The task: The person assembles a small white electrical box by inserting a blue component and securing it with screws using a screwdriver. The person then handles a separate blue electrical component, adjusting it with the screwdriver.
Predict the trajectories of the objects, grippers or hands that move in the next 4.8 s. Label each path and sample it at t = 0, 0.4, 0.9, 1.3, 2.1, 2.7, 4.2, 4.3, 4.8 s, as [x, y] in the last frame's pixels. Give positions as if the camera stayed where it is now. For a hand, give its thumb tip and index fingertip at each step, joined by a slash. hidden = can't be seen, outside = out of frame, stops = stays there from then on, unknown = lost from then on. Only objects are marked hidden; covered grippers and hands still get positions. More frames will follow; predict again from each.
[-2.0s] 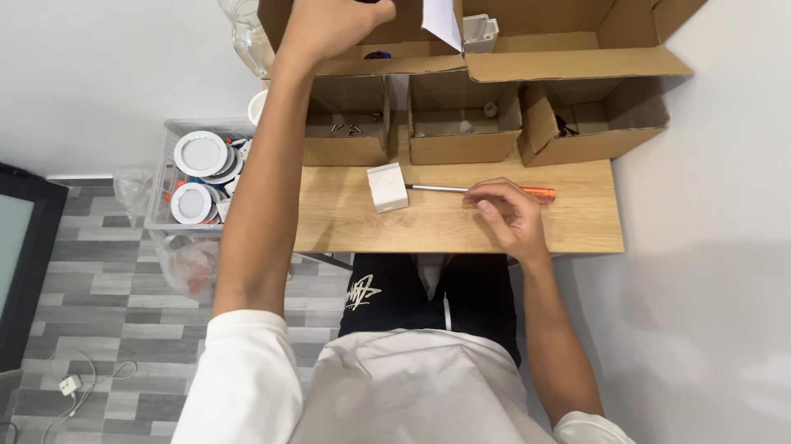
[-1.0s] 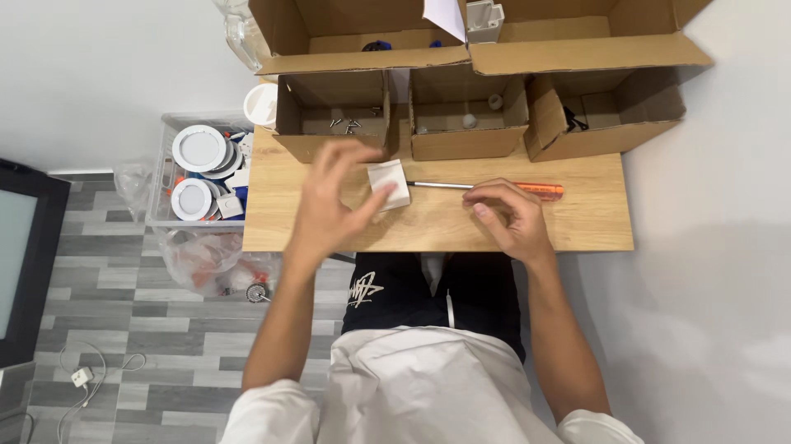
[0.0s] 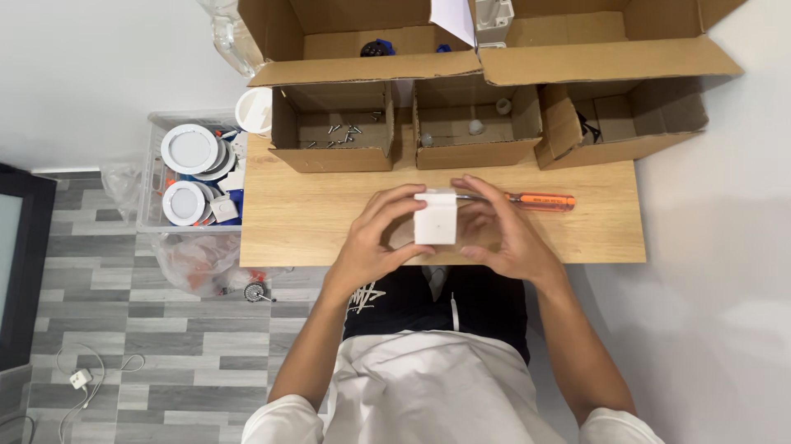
empty white box housing: [435, 218] [451, 218] [447, 215] [449, 217] [448, 223] [451, 221] [448, 216] [448, 215] [448, 223]
left hand: [434, 251]/[427, 201] [445, 246]/[425, 176] [444, 241]/[437, 192] [442, 242]/[431, 184] [444, 252]/[429, 184] [448, 251]/[437, 192] stops
right hand: [455, 252]/[464, 177] [454, 241]/[458, 191] [460, 236]/[459, 184] [458, 243]/[457, 196] [454, 247]/[459, 195] [463, 242]/[462, 190] [456, 241]/[462, 183] [455, 241]/[462, 184] [450, 247]/[457, 193]

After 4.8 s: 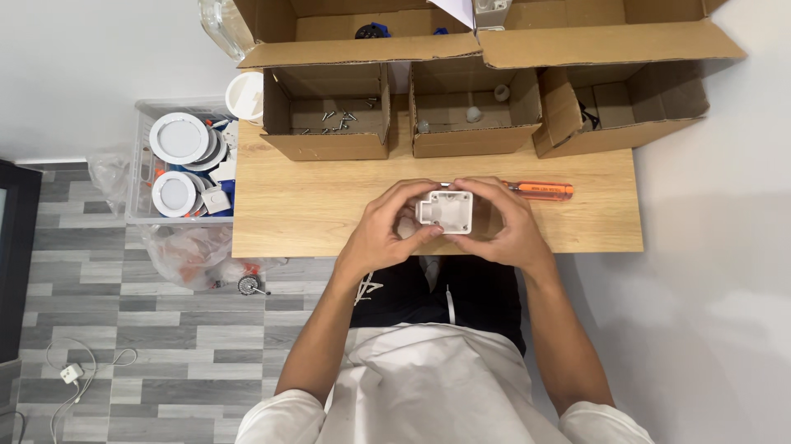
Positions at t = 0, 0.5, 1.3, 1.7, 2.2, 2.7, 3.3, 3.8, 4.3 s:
left hand: [442, 230]/[437, 184] [444, 236]/[433, 181] [442, 236]/[432, 193] [438, 230]/[433, 177] [437, 233]/[428, 178] [425, 226]/[430, 184] [435, 226]/[434, 180] [430, 230]/[425, 202] [431, 227]/[418, 192]
right hand: [448, 236]/[455, 181] [455, 228]/[458, 178] [450, 234]/[462, 173] [450, 235]/[466, 187] [451, 234]/[460, 185] [453, 225]/[460, 181] [448, 225]/[463, 214] [449, 236]/[469, 174] [450, 237]/[461, 176]

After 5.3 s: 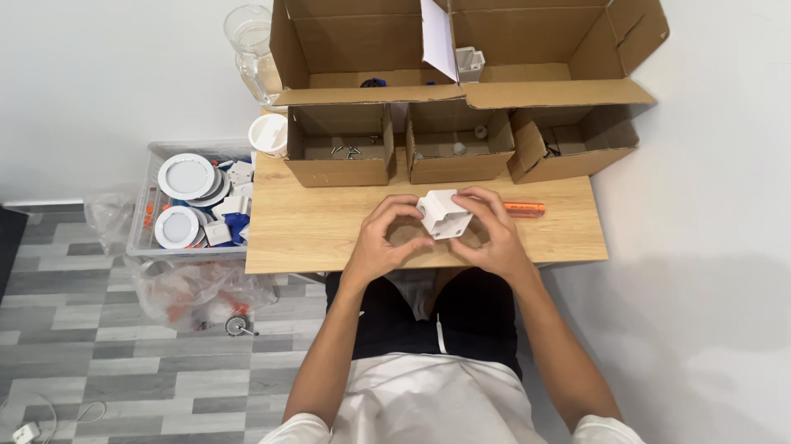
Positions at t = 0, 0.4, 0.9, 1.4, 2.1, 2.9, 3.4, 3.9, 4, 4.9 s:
empty white box housing: [445, 215] [531, 103] [563, 40] [551, 77] stops
white socket box with blue lid: hidden hidden hidden hidden hidden [229, 214] [213, 197] [352, 228] [395, 238] [410, 231]
small white threaded cap: hidden hidden hidden hidden hidden hidden hidden [353, 227] [398, 233] [419, 224]
left hand: [436, 242]/[423, 217] [430, 235]/[424, 218] [426, 228]/[422, 217] [429, 230]/[424, 215] [357, 247]/[356, 236] [247, 211]/[223, 201] [210, 184]/[197, 189] [371, 240]/[340, 204] [409, 257]/[392, 214] [423, 231]/[427, 204]
right hand: [447, 237]/[453, 198] [539, 134]/[557, 83] [571, 59]/[578, 17] [557, 61]/[573, 31] [397, 236]/[389, 233] [383, 229]/[376, 226] [388, 226]/[383, 224] [415, 226]/[409, 219] [425, 222]/[417, 210] [429, 248]/[424, 212]

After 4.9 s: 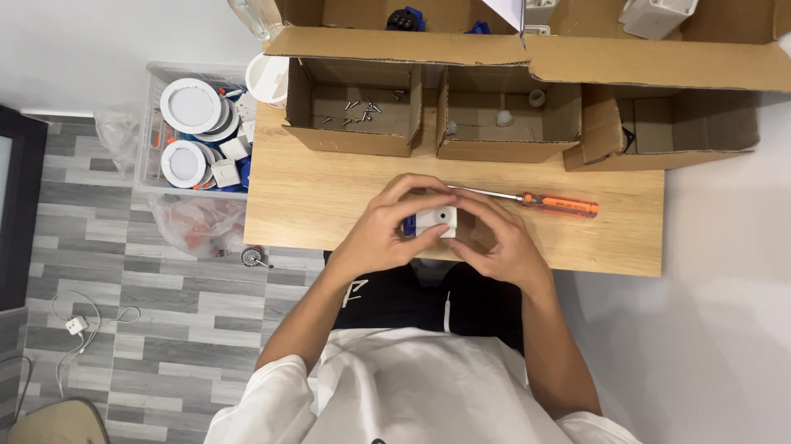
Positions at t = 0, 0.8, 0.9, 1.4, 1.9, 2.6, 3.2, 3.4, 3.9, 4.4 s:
left hand: [445, 229]/[455, 197] [458, 236]/[446, 197] [456, 231]/[447, 191] [459, 233]/[438, 215] [457, 231]/[445, 202] [457, 231]/[449, 204] [457, 233]/[450, 194] [456, 233]/[447, 204] [457, 232]/[444, 190] [457, 234]/[444, 202]

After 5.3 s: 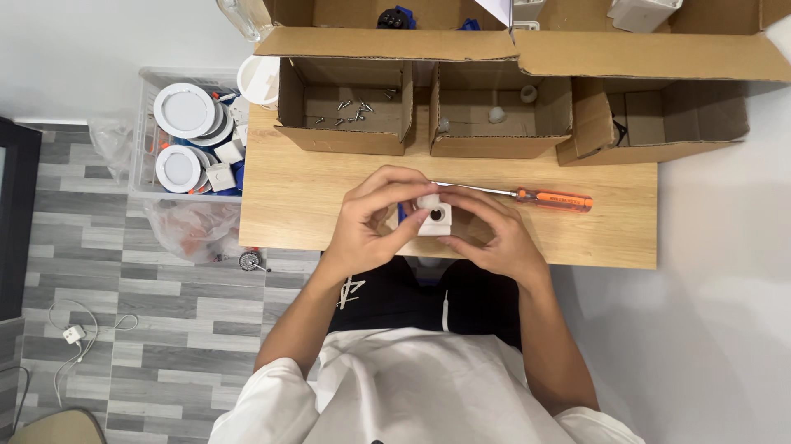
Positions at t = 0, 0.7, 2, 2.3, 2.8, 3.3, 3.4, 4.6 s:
white socket box with blue lid: [428, 220] [427, 219] [425, 220] [425, 219] [423, 218] [425, 219] [425, 219] [415, 210]
small white threaded cap: [428, 200] [416, 200] [413, 197] [419, 188] [430, 158] [455, 116] [460, 120] hidden
left hand: [430, 212]/[436, 187] [427, 214]/[419, 187] [423, 211]/[414, 184] [423, 201]/[413, 176] [449, 174]/[433, 156] [465, 121]/[464, 122] [475, 124]/[473, 116] [408, 242]/[437, 205]
right hand: [440, 237]/[441, 196] [439, 238]/[440, 197] [439, 238]/[440, 196] [438, 238]/[439, 195] [440, 237]/[440, 196] [439, 239]/[441, 196] [438, 239]/[439, 196] [535, 215]/[550, 183]

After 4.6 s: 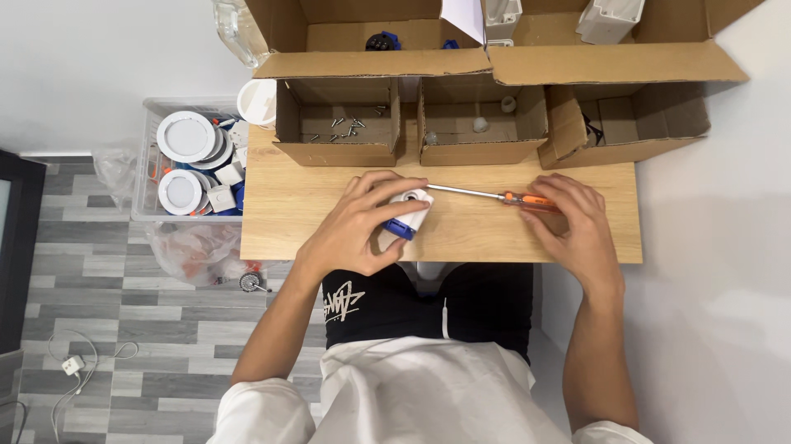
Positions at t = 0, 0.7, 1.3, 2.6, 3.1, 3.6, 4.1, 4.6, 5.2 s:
orange-handled screwdriver: [502, 197] [540, 218] [535, 231] [526, 228] stops
left hand: [402, 246]/[427, 209] [427, 240]/[409, 193] [443, 228]/[421, 181] stops
right hand: [522, 216]/[533, 185] [581, 230]/[598, 222] [592, 230]/[597, 230] [565, 239]/[573, 221] [564, 233]/[569, 225] [568, 222]/[560, 226] [555, 250]/[571, 233] [562, 238]/[566, 229] [566, 230]/[559, 234]

